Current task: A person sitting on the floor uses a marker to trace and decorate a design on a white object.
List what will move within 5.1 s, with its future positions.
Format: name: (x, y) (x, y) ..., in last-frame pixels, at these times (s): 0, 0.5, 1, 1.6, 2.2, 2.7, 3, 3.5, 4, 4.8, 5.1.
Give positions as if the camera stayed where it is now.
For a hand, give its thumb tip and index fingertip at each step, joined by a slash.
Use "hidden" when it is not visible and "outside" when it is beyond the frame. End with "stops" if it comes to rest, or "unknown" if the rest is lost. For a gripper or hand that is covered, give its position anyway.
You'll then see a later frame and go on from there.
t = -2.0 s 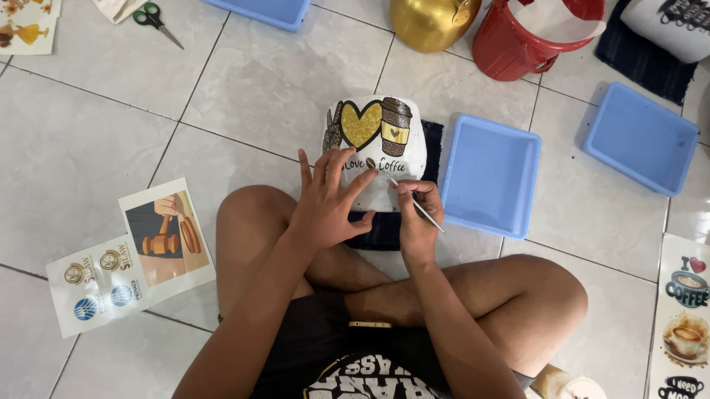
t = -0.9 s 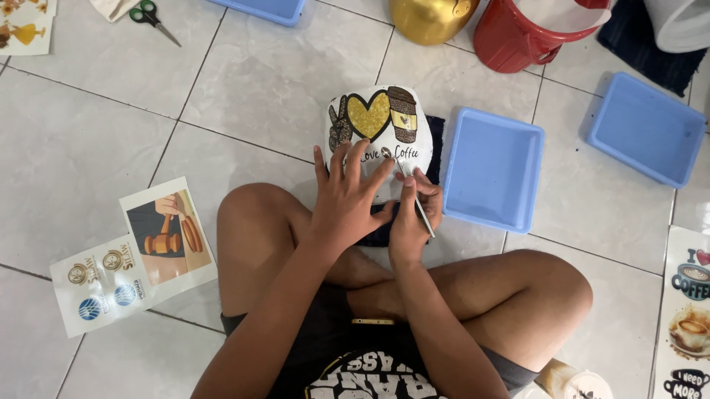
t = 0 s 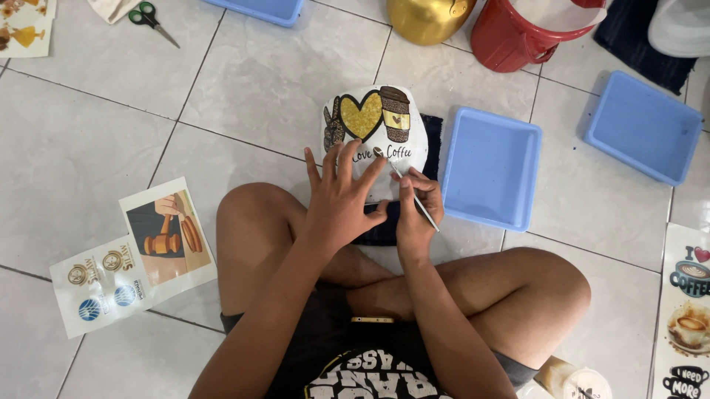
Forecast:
white pot with Peace Love Coffee decal: (375, 139) (366, 143) (365, 144) (364, 144) (362, 146) (362, 146) (362, 147) (361, 148) (364, 148) (363, 153) (362, 153)
thin silver craft knife: (415, 197) (416, 185) (419, 183) (421, 176) (426, 157) (426, 149) (426, 148) (437, 153) (424, 193) (402, 206) (401, 205)
left hand: (381, 201)/(383, 160) (365, 205)/(366, 162) (364, 206)/(366, 162) (365, 205)/(365, 162) (365, 205)/(366, 163) (365, 205)/(366, 164) (366, 206)/(367, 165) (363, 207)/(371, 162) (359, 207)/(367, 164) (363, 211)/(369, 167) (363, 212)/(367, 168)
right hand: (404, 180)/(408, 186) (396, 178)/(402, 174) (398, 177)/(403, 174) (400, 171)/(405, 168) (403, 169)/(405, 157) (402, 164)/(405, 152) (405, 161)/(406, 151) (409, 159)/(412, 158) (402, 180)/(405, 177) (388, 193)/(385, 182) (387, 194)/(382, 181)

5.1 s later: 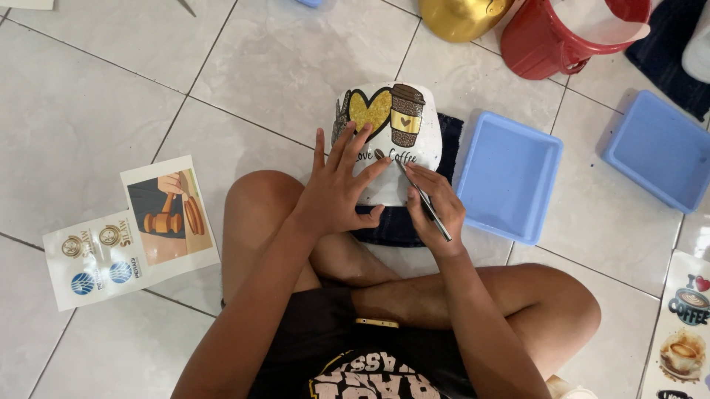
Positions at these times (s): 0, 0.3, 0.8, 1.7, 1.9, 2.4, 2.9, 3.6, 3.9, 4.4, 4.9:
thin silver craft knife: (425, 199) (421, 199) (419, 198) (423, 197) (424, 196) (415, 208) (414, 219) (411, 209) (414, 207) (472, 173) (458, 164)
right hand: (411, 186)/(407, 172) (408, 185)/(404, 171) (404, 183)/(401, 168) (407, 185)/(402, 172) (406, 185)/(401, 171) (404, 190)/(401, 177) (406, 201)/(403, 191) (400, 190)/(399, 177) (405, 190)/(405, 177) (445, 168)/(445, 163) (424, 174)/(433, 168)

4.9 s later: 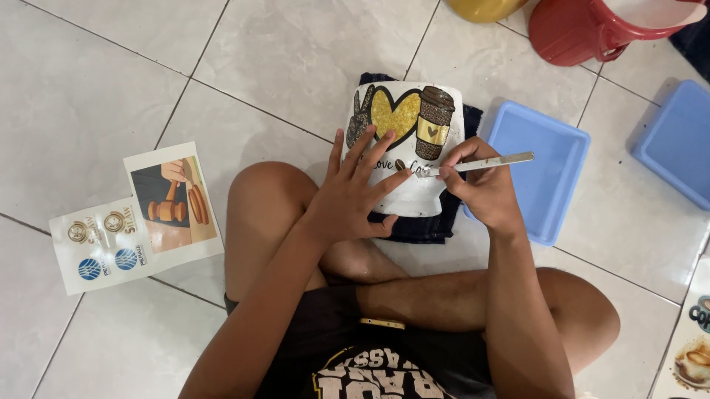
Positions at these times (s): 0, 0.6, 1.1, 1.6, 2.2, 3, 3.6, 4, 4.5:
thin silver craft knife: (477, 165) (475, 164) (472, 151) (473, 149) (479, 152) (486, 170) (482, 175) (479, 177) (475, 186)
left hand: (396, 210)/(413, 168) (396, 211)/(412, 169) (397, 212)/(414, 171) (397, 213)/(413, 172) (400, 212)/(416, 172) (399, 210)/(418, 180) (405, 212)/(406, 188) (405, 210)/(413, 180) (405, 212)/(405, 185)
right hand: (440, 174)/(450, 168) (438, 174)/(446, 168) (433, 169)/(440, 160) (440, 161)/(444, 153) (444, 160)/(448, 158) (457, 173)/(462, 175) (457, 171)/(457, 174) (456, 171)/(456, 175) (451, 174)/(451, 181)

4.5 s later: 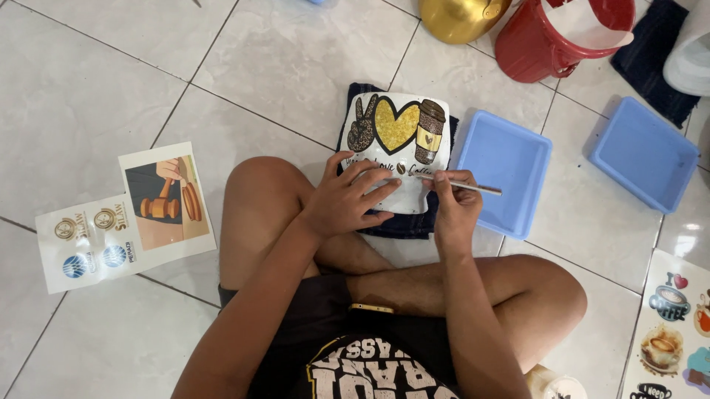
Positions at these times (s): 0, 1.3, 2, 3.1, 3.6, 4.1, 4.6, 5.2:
white pot with Peace Love Coffee decal: (396, 151) (415, 137) (417, 138) (419, 133) stops
thin silver craft knife: (459, 184) (477, 183) (474, 185) (477, 181) (474, 177) (472, 179) stops
left hand: (396, 208)/(396, 182) (427, 196)/(434, 165) (424, 197)/(431, 166) (422, 194)/(430, 148) (421, 194)/(431, 150) (427, 192)/(435, 149) (429, 191)/(435, 147) (421, 194)/(427, 150)
right hand: (438, 173)/(438, 180) (468, 168)/(464, 179) (462, 170)/(458, 179) (464, 162)/(456, 171) (464, 159)/(454, 169) (466, 161)/(460, 172) (464, 160)/(458, 169) (457, 163)/(453, 171)

